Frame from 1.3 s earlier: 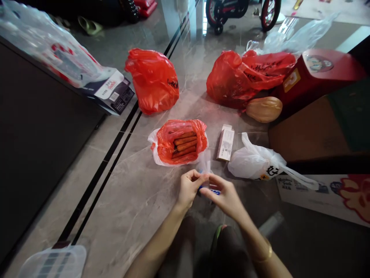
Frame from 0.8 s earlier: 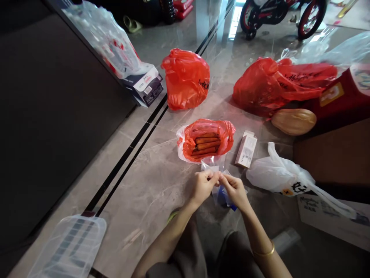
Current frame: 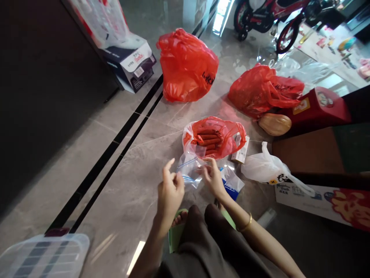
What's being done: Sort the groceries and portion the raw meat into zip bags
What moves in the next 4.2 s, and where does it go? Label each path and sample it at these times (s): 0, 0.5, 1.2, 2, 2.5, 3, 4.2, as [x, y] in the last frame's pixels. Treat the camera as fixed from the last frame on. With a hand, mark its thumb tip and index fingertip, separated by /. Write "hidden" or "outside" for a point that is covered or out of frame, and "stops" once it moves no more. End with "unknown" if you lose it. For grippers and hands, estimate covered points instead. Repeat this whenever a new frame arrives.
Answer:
clear zip bag: [190, 170] [186, 169] [187, 168] [176, 160] [185, 164] [185, 164] [176, 178]
carrot: hidden hidden [213, 146] [217, 142] [209, 142] [217, 165] [182, 166]
left hand: [183, 175]/[177, 163] [181, 172]/[181, 171] [185, 172]/[186, 168] [174, 176]/[172, 160] [180, 177]/[178, 161] [188, 178]/[190, 159] [198, 192]/[201, 177]
right hand: [200, 167]/[201, 161] [216, 152]/[216, 150] [219, 151]/[219, 145] [220, 150]/[222, 147] [218, 142]/[216, 140] [228, 174]/[236, 169] [195, 169]/[195, 174]

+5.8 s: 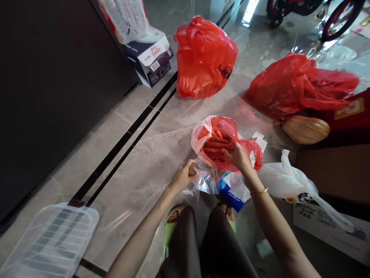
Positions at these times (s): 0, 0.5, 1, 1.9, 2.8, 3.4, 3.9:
clear zip bag: [204, 179] [182, 180] [178, 183] stops
red and white double plastic bag: [223, 144] [224, 144] [225, 144] [224, 144] [225, 149] [222, 147] [223, 153]
carrot: [193, 169] [176, 170] stops
carrot: hidden hidden hidden [215, 148] [221, 150] [220, 154] [224, 189]
left hand: [198, 174]/[197, 166] [191, 182]/[194, 174] [209, 168]/[215, 163] [217, 153]/[213, 142] [222, 157]/[215, 149] [224, 160]/[223, 151] [203, 189]/[197, 193]

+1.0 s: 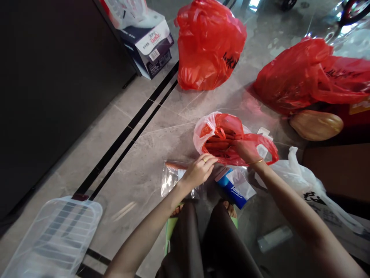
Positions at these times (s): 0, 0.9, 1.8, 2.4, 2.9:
red and white double plastic bag: [228, 140] [228, 140] [228, 145] [226, 143] [227, 150]
carrot: hidden [219, 144] [224, 147] [224, 151] [227, 187]
left hand: [212, 165]/[218, 160] [220, 150]/[216, 138] [225, 154]/[218, 146] [228, 158]/[227, 148] [205, 186]/[199, 190]
right hand: [232, 146]/[233, 148] [237, 152]/[233, 142] unknown

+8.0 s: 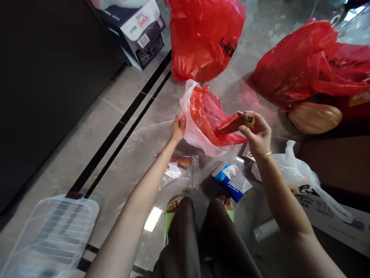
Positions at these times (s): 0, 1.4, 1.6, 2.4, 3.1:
red and white double plastic bag: [207, 120] [201, 151] [199, 150] [205, 136] [213, 118]
carrot: [235, 124] [256, 176] [210, 161] [224, 136] [211, 173]
left hand: [183, 116]/[185, 116] [196, 180]/[197, 184] [188, 174]/[188, 178] [194, 155]/[196, 162] [197, 182]/[191, 186]
right hand: [240, 127]/[245, 114] [291, 190]/[286, 173] [223, 162]/[228, 154] [245, 119]/[241, 124] [223, 174]/[226, 170]

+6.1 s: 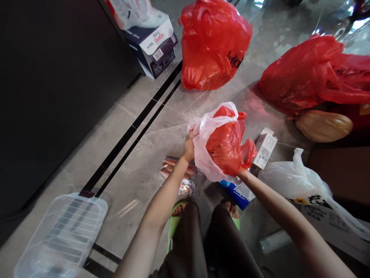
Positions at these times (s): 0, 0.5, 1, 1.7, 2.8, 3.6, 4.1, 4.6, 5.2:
clear zip bag: [179, 177] [179, 177] [179, 177] [176, 182] [168, 182] [167, 184] [173, 174] stops
red and white double plastic bag: [221, 143] [202, 121] [202, 116] stops
carrot: hidden [248, 120] [217, 152] [187, 183] hidden hidden hidden hidden hidden
left hand: [194, 129]/[201, 130] [176, 119]/[188, 120] [205, 187]/[195, 190] [187, 194]/[187, 199] [176, 204]/[176, 204] [175, 190]/[177, 191] [180, 181]/[179, 178] [178, 185]/[174, 195] [191, 183]/[188, 185]

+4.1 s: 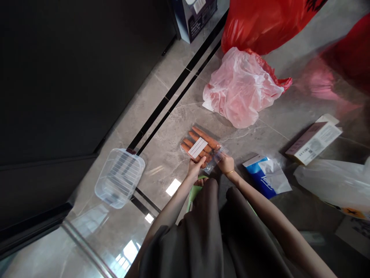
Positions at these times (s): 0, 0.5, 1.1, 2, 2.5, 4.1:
red and white double plastic bag: [244, 87] [244, 87] [244, 87] [244, 87] [239, 95] hidden
left hand: [206, 156]/[204, 154] [203, 160]/[198, 168] [217, 161]/[212, 162] [220, 152]/[217, 157] [257, 98]/[253, 94] [225, 113]/[224, 107]
right hand: [216, 157]/[215, 152] [215, 155]/[214, 152] [217, 154]/[216, 151] [223, 147]/[222, 148] [267, 78]/[264, 83] unknown

